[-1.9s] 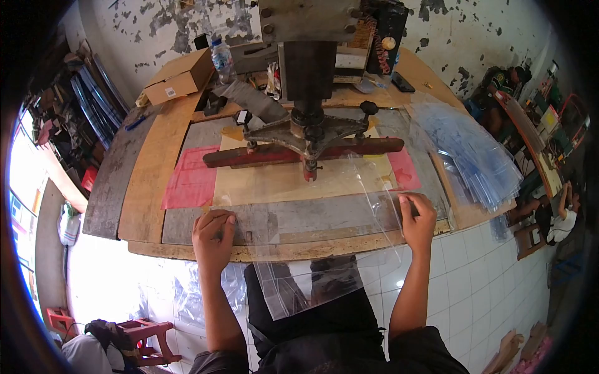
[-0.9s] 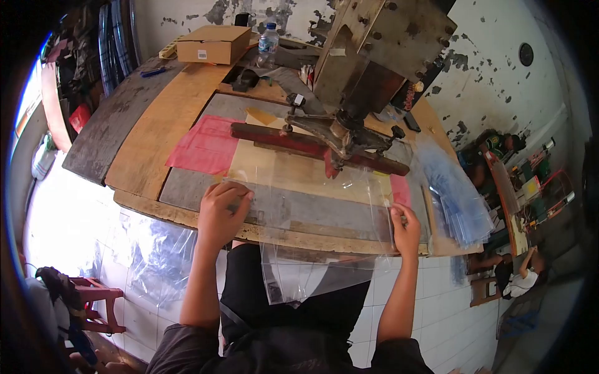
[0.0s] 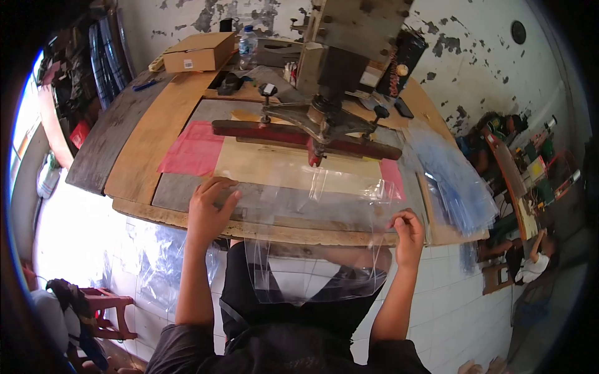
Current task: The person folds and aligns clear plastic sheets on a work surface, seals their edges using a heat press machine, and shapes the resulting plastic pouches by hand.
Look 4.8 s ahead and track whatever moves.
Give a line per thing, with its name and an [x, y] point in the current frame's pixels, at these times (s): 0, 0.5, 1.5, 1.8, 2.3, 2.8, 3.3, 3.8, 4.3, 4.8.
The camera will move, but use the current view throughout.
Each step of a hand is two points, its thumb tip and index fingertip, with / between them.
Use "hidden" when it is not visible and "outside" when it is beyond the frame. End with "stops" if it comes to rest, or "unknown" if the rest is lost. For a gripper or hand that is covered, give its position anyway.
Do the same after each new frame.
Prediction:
clear plastic pouch: [318, 234] [314, 236] [306, 225] [307, 232] [309, 240] [311, 237] [315, 222] [320, 217] [313, 217] [310, 216]
left hand: [235, 194]/[232, 186] [253, 204]/[251, 201] [238, 193]/[238, 185] [249, 189]/[233, 166] [256, 187]/[259, 175] [256, 186]/[259, 174] [261, 171]/[265, 160] stops
right hand: [395, 218]/[393, 216] [396, 220]/[395, 215] [385, 214]/[386, 207] [378, 208]/[383, 186] [371, 204]/[365, 181] [368, 196]/[363, 182] [368, 183]/[363, 168] [372, 183]/[365, 167] [370, 179]/[364, 166] [368, 176]/[364, 165]

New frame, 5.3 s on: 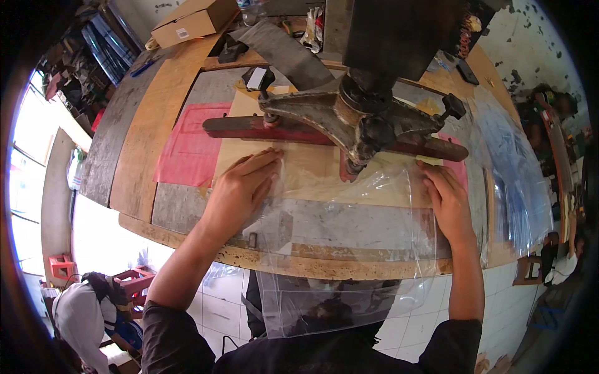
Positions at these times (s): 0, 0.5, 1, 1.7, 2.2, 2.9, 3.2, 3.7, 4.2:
left hand: [269, 178]/[278, 163] [269, 177]/[282, 159] [269, 181]/[278, 166] [219, 208]/[220, 194] [222, 210]/[222, 198] [222, 207]/[220, 199] [221, 208]/[220, 201] [219, 210]/[218, 202] [222, 214]/[220, 205]
right hand: [429, 184]/[424, 166] [428, 186]/[425, 166] [430, 189]/[427, 171] [459, 225]/[463, 216] [464, 228]/[465, 225] [463, 227]/[464, 226] [462, 227]/[464, 226] [460, 227]/[463, 225] [434, 206]/[442, 190]

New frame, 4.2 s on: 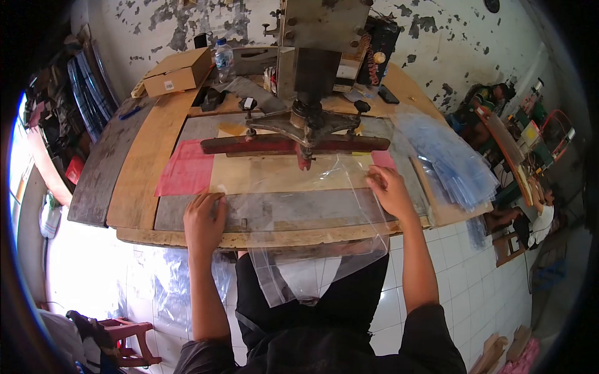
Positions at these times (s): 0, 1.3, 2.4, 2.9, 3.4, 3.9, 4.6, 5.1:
clear plastic pouch: [314, 229] [309, 241] stops
left hand: [222, 201]/[220, 197] [251, 215]/[242, 192] [250, 213]/[238, 187] [250, 211]/[235, 186] [246, 212]/[235, 187] [238, 210]/[241, 198] [242, 213]/[244, 203] [238, 213]/[238, 190]
right hand: [368, 180]/[372, 170] [366, 211]/[364, 192] [367, 210]/[365, 192] [370, 207]/[370, 188] [371, 204]/[371, 188] [366, 200]/[366, 188] stops

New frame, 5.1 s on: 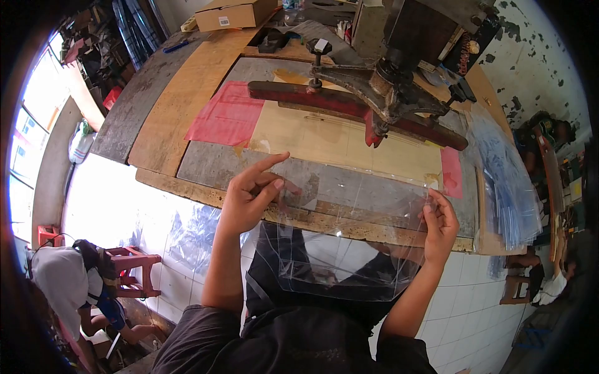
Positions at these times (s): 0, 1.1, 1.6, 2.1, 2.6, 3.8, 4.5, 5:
left hand: [278, 183]/[283, 154] [278, 183]/[282, 155] [281, 182]/[284, 156] [281, 183]/[285, 152] [282, 188]/[284, 154] stops

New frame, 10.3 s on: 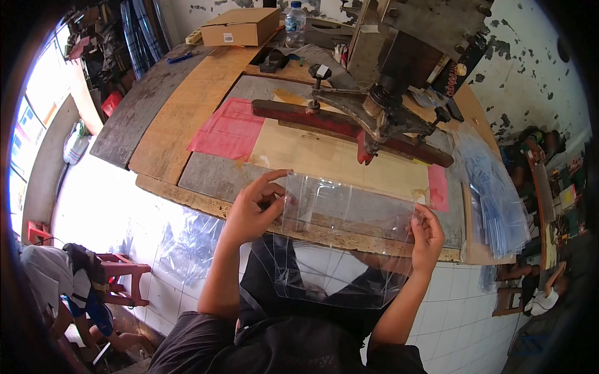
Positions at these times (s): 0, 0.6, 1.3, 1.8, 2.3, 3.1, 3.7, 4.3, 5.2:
left hand: [280, 202]/[286, 173] [280, 202]/[288, 172] [281, 199]/[286, 169] [282, 198]/[285, 168] [280, 198]/[284, 169] [281, 198]/[287, 172] [283, 198]/[287, 176] [284, 197]/[286, 177] [296, 211]/[284, 169]

